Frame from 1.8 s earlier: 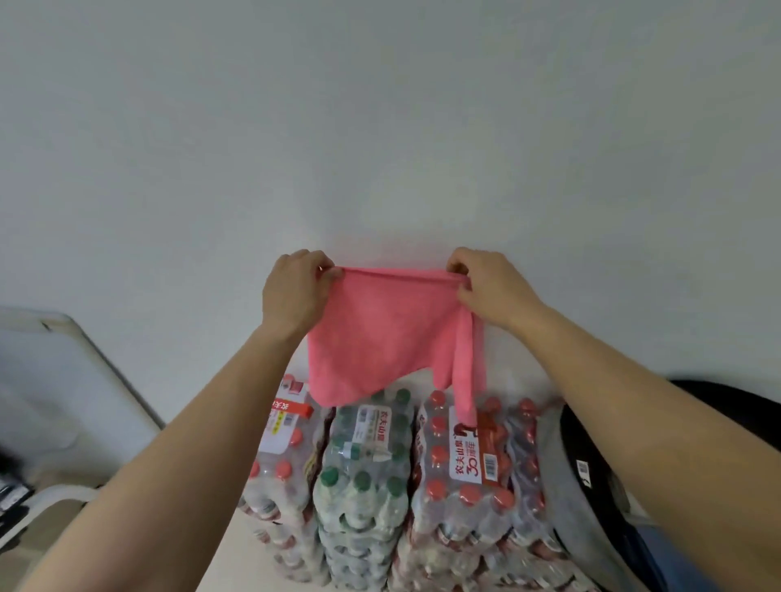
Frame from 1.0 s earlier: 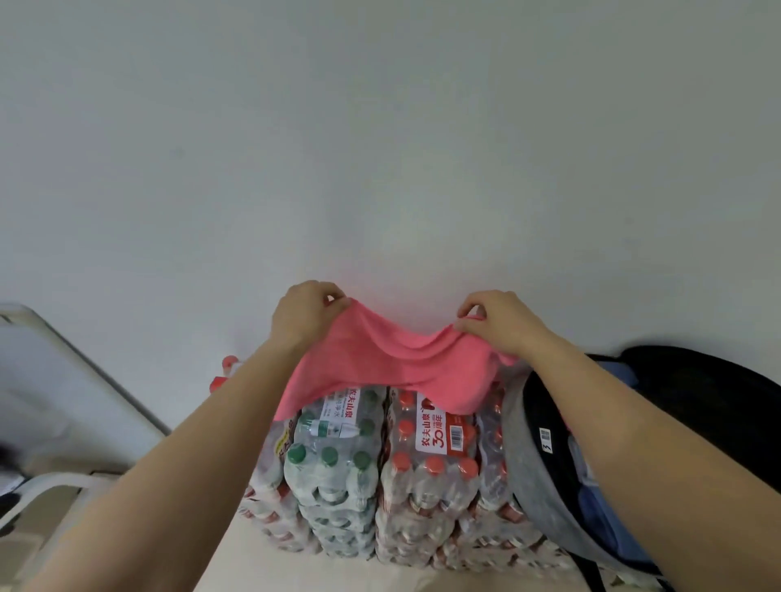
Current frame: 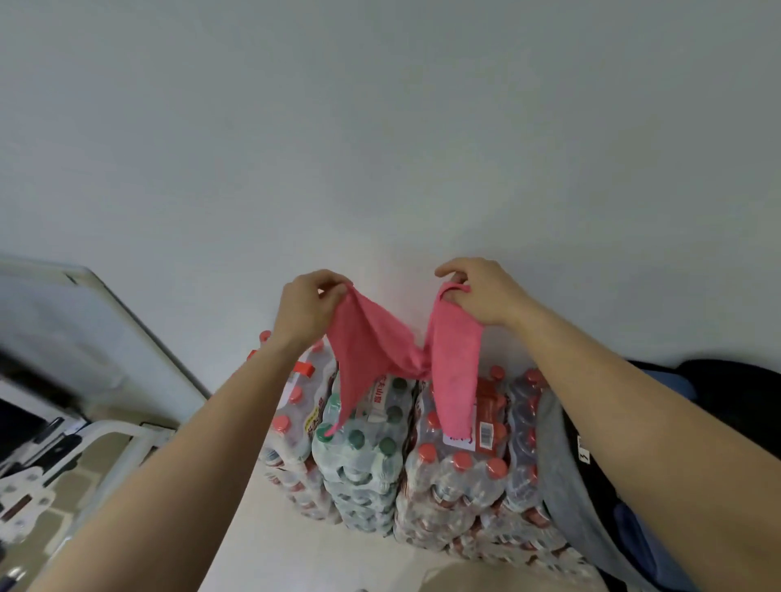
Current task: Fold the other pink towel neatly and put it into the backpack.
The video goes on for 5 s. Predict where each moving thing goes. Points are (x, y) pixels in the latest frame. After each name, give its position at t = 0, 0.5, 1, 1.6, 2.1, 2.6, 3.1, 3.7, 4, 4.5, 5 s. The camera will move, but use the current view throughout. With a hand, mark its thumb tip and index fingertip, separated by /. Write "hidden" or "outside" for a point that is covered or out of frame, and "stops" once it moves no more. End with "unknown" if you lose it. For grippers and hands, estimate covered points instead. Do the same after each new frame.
pink towel: (409, 354) (410, 370) (383, 376) (383, 377) (384, 372) (436, 383) (465, 347) (413, 352) (413, 358) (422, 342) (412, 318)
left hand: (342, 286)/(353, 287) (360, 348)/(360, 352) (399, 422)/(418, 409) (424, 423)/(425, 417) (434, 409)/(433, 396) (448, 345)/(454, 346) (443, 293)/(449, 287) (321, 332)/(331, 331) (311, 337)/(321, 323) (342, 329)/(341, 317) (316, 270)/(324, 268)
right hand: (447, 295)/(436, 278) (462, 351)/(470, 361) (422, 409)/(429, 410) (431, 428)/(431, 400) (426, 427)/(435, 380) (475, 329)/(454, 320) (487, 248)/(465, 253) (508, 280)/(486, 284) (512, 295)/(492, 294) (516, 255)/(509, 267) (515, 267)/(504, 265)

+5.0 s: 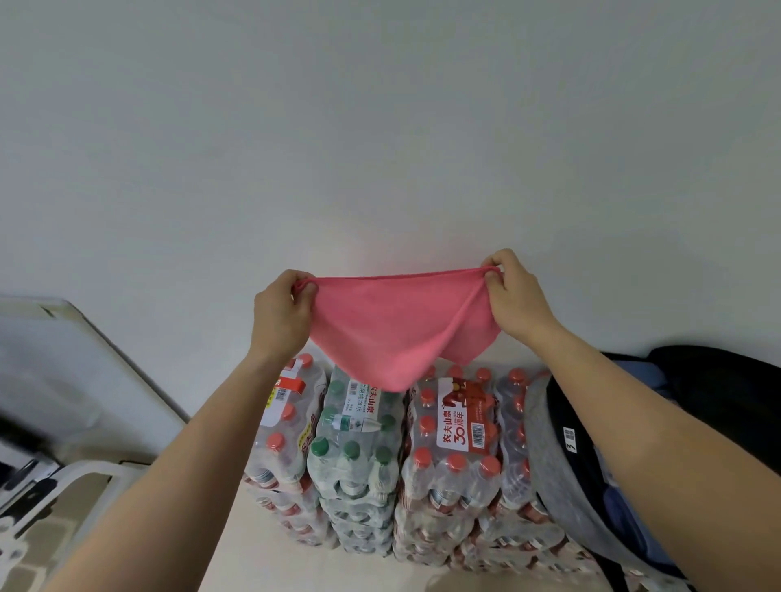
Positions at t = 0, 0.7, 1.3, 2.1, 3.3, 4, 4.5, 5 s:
pink towel: (400, 323) (396, 311) (385, 337) (401, 383) (406, 400) (403, 406) (402, 408) (403, 395)
left hand: (307, 283)/(313, 281) (313, 278)/(318, 277) (318, 247)/(319, 250) (333, 306)/(330, 317) (352, 427)/(350, 428) (351, 386)/(343, 372) (347, 394)/(339, 387) (371, 357)/(363, 357)
right hand: (492, 269)/(482, 268) (492, 281)/(481, 281) (502, 276)/(491, 271) (475, 313)/(472, 314) (478, 423)/(466, 411) (418, 406)/(420, 368) (416, 423)/(409, 379) (402, 420)/(408, 379)

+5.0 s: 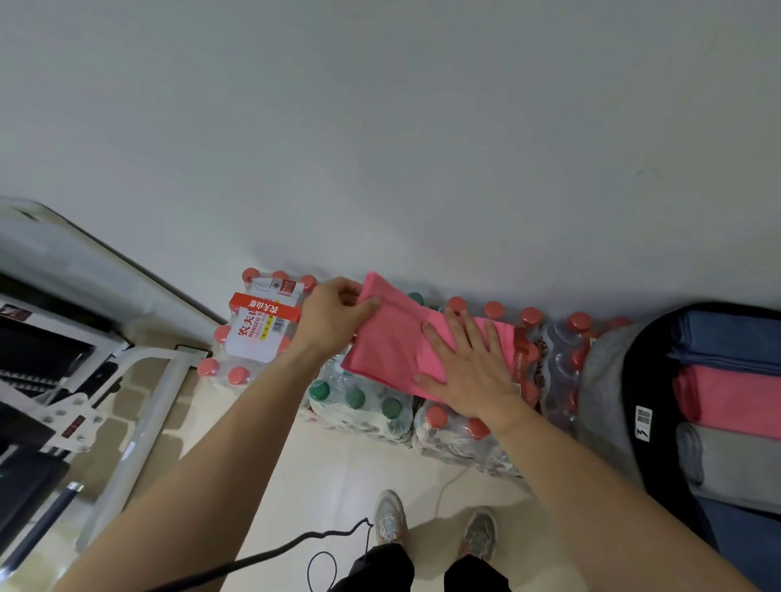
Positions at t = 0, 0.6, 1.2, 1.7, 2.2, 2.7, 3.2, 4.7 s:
pink towel: (417, 345) (469, 360) (466, 357) (462, 383) (480, 382) (485, 375) (492, 379) (485, 410)
left hand: (375, 298)/(367, 295) (505, 358)/(503, 350) (444, 352)/(419, 330) (431, 364)/(443, 333) (451, 335)/(444, 329) (455, 337)/(451, 326) (462, 392)/(455, 377) (473, 404)/(472, 375)
right hand: (415, 374)/(428, 319) (508, 415)/(512, 368) (465, 375)/(473, 328) (470, 365)/(470, 343) (509, 362)/(509, 352) (524, 359)/(517, 342) (505, 355)/(512, 352) (495, 420)/(511, 377)

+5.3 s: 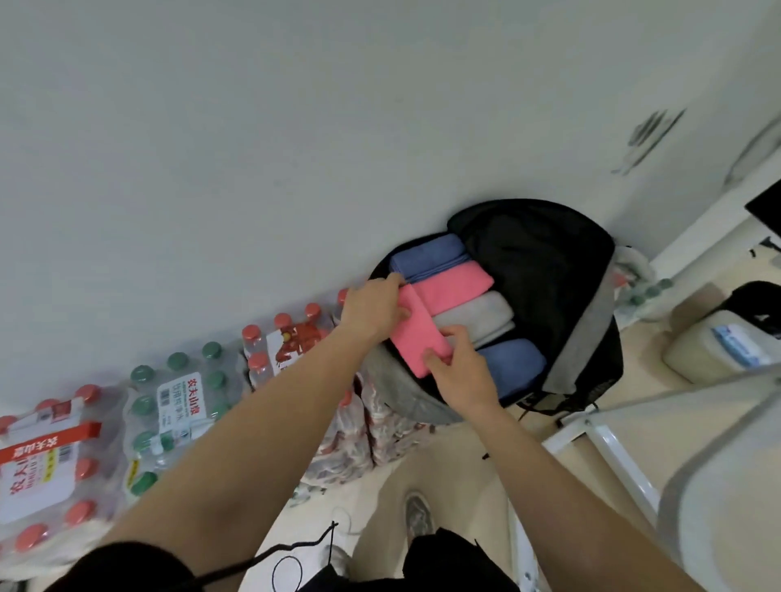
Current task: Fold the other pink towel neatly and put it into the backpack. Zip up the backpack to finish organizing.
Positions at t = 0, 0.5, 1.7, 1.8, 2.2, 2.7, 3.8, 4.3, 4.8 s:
pink towel: (417, 330) (413, 336) (424, 347) (424, 347) (424, 347) hidden hidden hidden hidden
gray and black backpack: (503, 308) (503, 308) (480, 328) (483, 328) (490, 324) (491, 313) (470, 304) stops
left hand: (407, 310)/(399, 282) (387, 321)/(393, 309) (541, 239)/(550, 194) (548, 232)/(561, 184) (513, 212)/(523, 187) (376, 344)/(375, 340) (508, 380)/(501, 376) (509, 377)/(500, 376) (542, 441)/(552, 426)
right hand: (428, 350)/(439, 336) (414, 356)/(426, 299) (603, 282)/(604, 250) (609, 274)/(594, 257) (547, 287)/(542, 280) (400, 389)/(401, 368) (535, 408)/(536, 409) (540, 420)/(541, 432) (553, 438)/(542, 446)

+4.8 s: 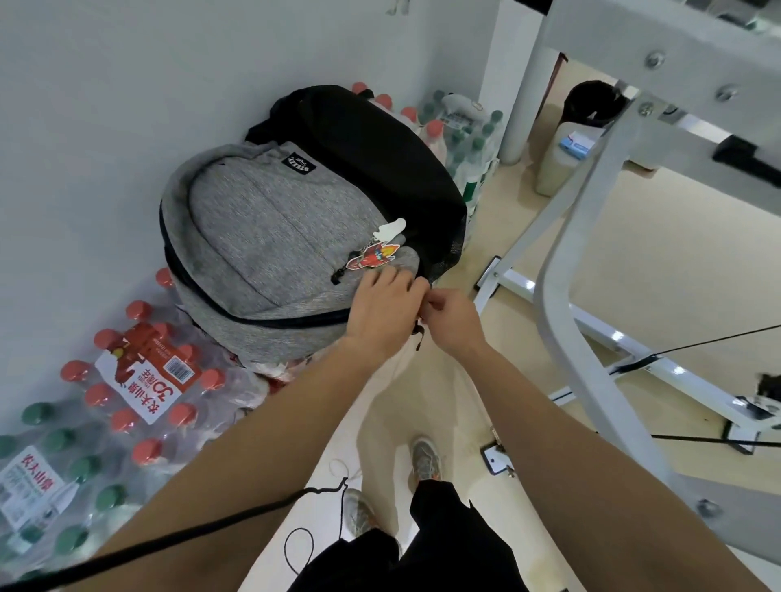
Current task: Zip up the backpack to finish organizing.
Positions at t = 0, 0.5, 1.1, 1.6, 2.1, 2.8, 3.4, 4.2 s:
gray and black backpack: (311, 225) (312, 224) (320, 223) (311, 223) (305, 218) (276, 224) (281, 223) (289, 234)
left hand: (413, 311)/(414, 294) (404, 299)/(403, 296) (261, 309)/(260, 310) (221, 304)/(223, 305) (152, 284)/(151, 282) (132, 221)/(117, 214) (161, 238)/(160, 242) (158, 248)/(159, 252)
right hand: (423, 304)/(414, 316) (421, 299)/(413, 269) (417, 279)/(411, 268) (305, 317)/(307, 307) (201, 295)/(215, 281) (155, 238)/(155, 217) (133, 216)/(151, 220) (230, 132)/(243, 140)

